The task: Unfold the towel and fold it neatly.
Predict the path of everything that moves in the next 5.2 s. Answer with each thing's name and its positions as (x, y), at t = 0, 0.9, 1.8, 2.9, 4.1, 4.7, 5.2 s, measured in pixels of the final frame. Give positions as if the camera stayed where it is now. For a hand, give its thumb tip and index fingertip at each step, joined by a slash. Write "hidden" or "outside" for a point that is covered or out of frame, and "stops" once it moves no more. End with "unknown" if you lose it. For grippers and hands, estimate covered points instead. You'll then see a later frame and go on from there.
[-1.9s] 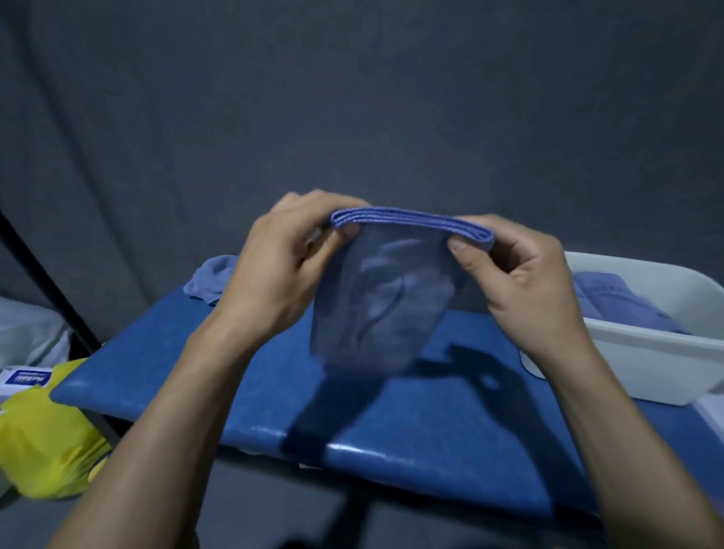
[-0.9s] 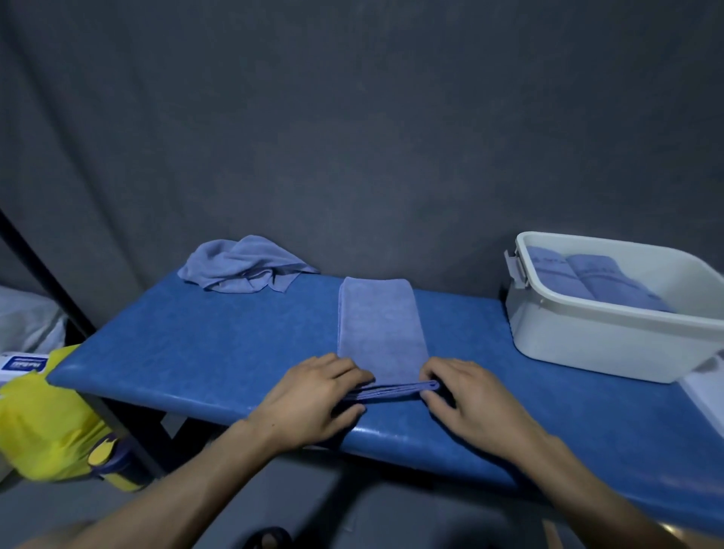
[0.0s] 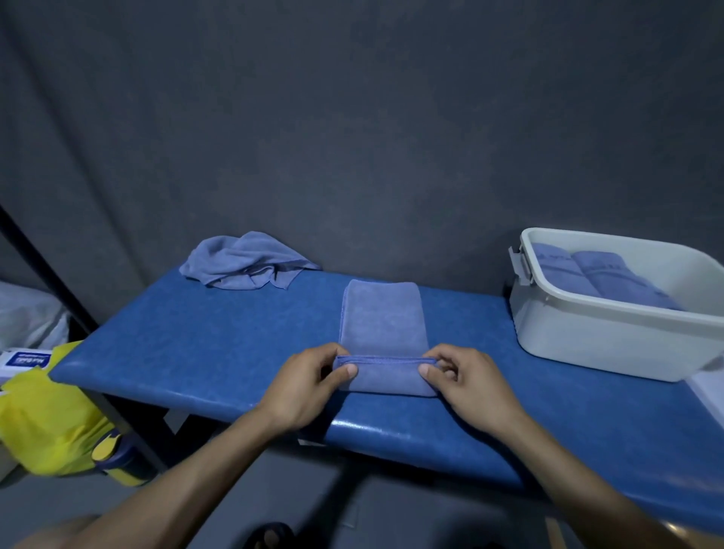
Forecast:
blue-purple fitness towel: (386, 340) (383, 338) (384, 344) (379, 346) (381, 350) (376, 347) (388, 357)
left hand: (353, 365)/(346, 374) (353, 357)/(360, 360) (345, 350)/(345, 368) (351, 367)/(352, 357) (337, 326)/(331, 355) (338, 330)/(342, 338) (360, 332)/(376, 320)
right hand: (422, 368)/(426, 376) (424, 371)/(411, 369) (424, 359)/(440, 373) (410, 351)/(408, 350) (417, 324)/(430, 354) (402, 314)/(428, 341) (398, 308)/(403, 300)

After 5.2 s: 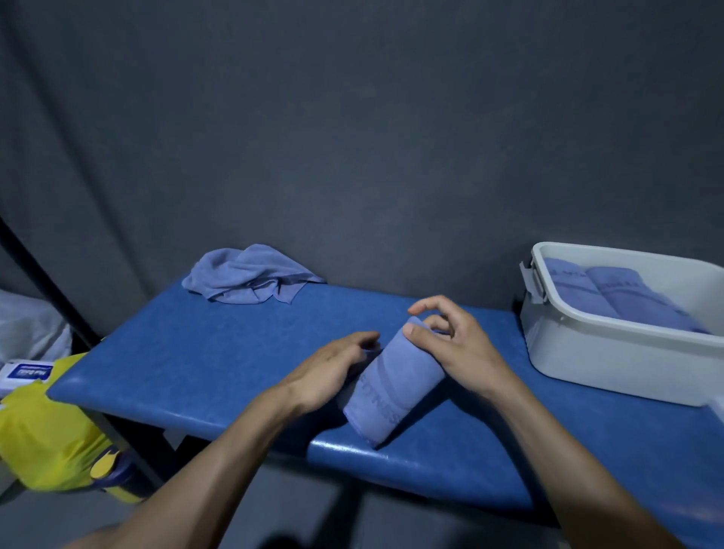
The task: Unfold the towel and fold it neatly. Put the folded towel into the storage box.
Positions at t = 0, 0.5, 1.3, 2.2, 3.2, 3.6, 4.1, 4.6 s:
blue-purple fitness towel: (395, 381) (433, 380) (560, 400) outside outside (704, 305) stops
left hand: (366, 353)/(382, 338) (420, 349)/(396, 376) (518, 356)/(517, 354) (641, 309)/(644, 292) (649, 314)/(649, 304) (629, 272)/(636, 263) (320, 323)/(321, 319) (264, 314)/(264, 309)
right hand: (405, 328)/(411, 320) (448, 330)/(448, 340) (533, 370)/(533, 389) (717, 264)/(716, 284) (719, 329)/(668, 299) (665, 275)/(640, 246) (388, 314)/(373, 298) (352, 345)/(343, 331)

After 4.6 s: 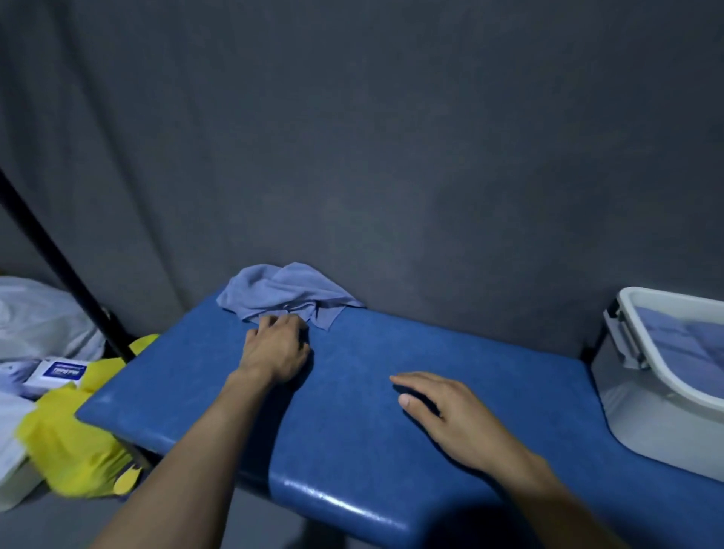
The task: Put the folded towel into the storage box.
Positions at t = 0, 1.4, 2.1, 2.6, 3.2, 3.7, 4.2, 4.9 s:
blue-purple fitness towel: (284, 294) (465, 446) (435, 409) (408, 449) (436, 409) (417, 463) (422, 462) (417, 467)
left hand: (301, 342)/(301, 336) (435, 455)/(402, 452) (304, 326)/(299, 339) (469, 407)/(465, 420) (317, 292)/(329, 310) (493, 443)/(499, 440) (502, 478)/(521, 471) (476, 437)/(488, 437)
right hand: (402, 396)/(391, 376) (666, 440)/(639, 444) (614, 378)/(613, 403) (455, 437)/(441, 407) (541, 377)/(538, 365) (501, 432)/(478, 393) (553, 387)/(559, 400) (503, 401)/(510, 361)

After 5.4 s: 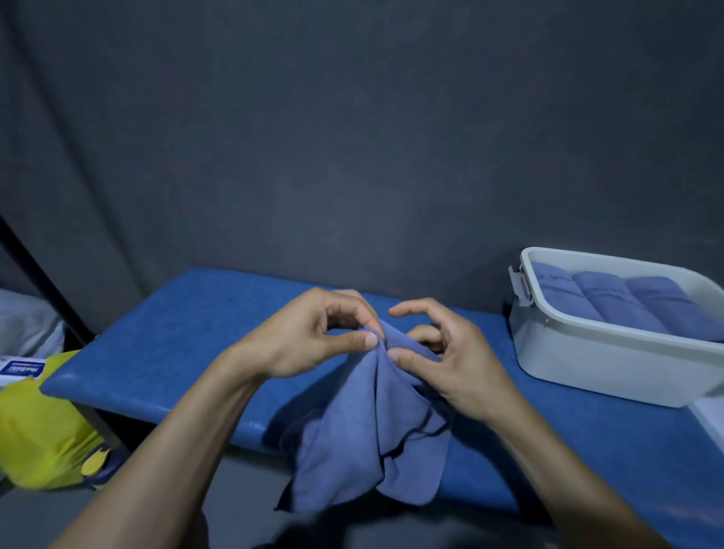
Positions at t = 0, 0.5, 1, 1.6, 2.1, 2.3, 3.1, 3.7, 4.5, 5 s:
blue-purple fitness towel: (371, 424) (355, 362) (371, 366) (367, 409) (401, 390) (414, 397) (416, 357) (403, 388) (414, 359) (375, 384)
left hand: (374, 339)/(377, 340) (285, 270)/(290, 269) (300, 279)/(286, 275) (393, 320)/(389, 306) (372, 326)/(379, 322) (400, 346)/(406, 354) (328, 336)/(306, 343) (284, 276)/(276, 290) (238, 272)/(197, 265) (280, 279)/(287, 277)
right hand: (390, 353)/(392, 318) (495, 333)/(481, 313) (495, 345)/(473, 320) (390, 330)/(392, 326) (434, 294)/(434, 304) (432, 294)/(438, 310) (533, 250)/(529, 267) (540, 268)/(544, 278) (603, 296)/(621, 305) (475, 306)/(482, 304)

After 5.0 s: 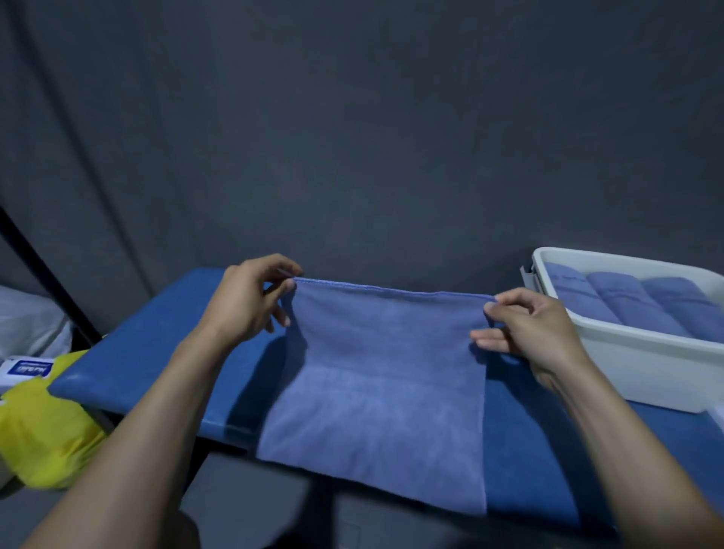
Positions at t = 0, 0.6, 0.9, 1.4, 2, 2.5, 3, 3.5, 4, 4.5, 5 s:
blue-purple fitness towel: (385, 387) (380, 358) (380, 369) (381, 373) (384, 370) (377, 418) (377, 409) (379, 373) (385, 370) stops
left hand: (287, 280)/(294, 278) (284, 301)/(289, 303) (278, 370)/(284, 370) (281, 401)/(291, 384) (280, 332)/(290, 338) (301, 364)/(301, 362) (290, 352)/(293, 358) (332, 413)/(324, 408) (345, 400)/(348, 415) (357, 449)/(361, 399) (352, 434)/(359, 420)
right hand: (486, 307)/(493, 306) (479, 327)/(481, 320) (490, 392)/(486, 384) (474, 434)/(478, 414) (500, 352)/(489, 344) (449, 376)/(462, 379) (450, 359)/(464, 361) (416, 309)/(420, 257) (383, 453)/(381, 386) (413, 430)/(398, 407) (429, 440)/(418, 422)

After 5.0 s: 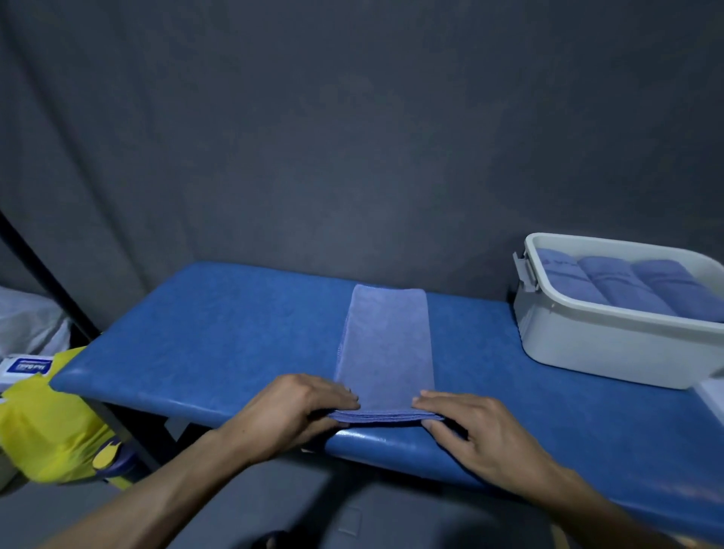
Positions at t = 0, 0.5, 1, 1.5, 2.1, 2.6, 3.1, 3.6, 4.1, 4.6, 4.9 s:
blue-purple fitness towel: (386, 353) (387, 348) (387, 347) (388, 345) (389, 351) (386, 351) (386, 347) (394, 364) (390, 354) (411, 357) (465, 362)
left hand: (352, 417)/(358, 405) (352, 365)/(334, 380) (353, 354)/(338, 366) (355, 381)/(363, 367) (359, 363)/(359, 370) (351, 351)/(330, 351) (346, 377)/(359, 345) (361, 360)/(361, 360) (359, 338)/(357, 345) (373, 350)/(387, 345) (466, 328)/(474, 332)
right hand: (426, 421)/(415, 405) (425, 369)/(431, 384) (427, 364)/(441, 380) (418, 388)/(414, 378) (437, 373)/(450, 381) (426, 356)/(440, 356) (423, 391)/(408, 350) (433, 361)/(441, 373) (423, 335)/(446, 354) (429, 324)/(447, 322) (488, 325)/(489, 298)

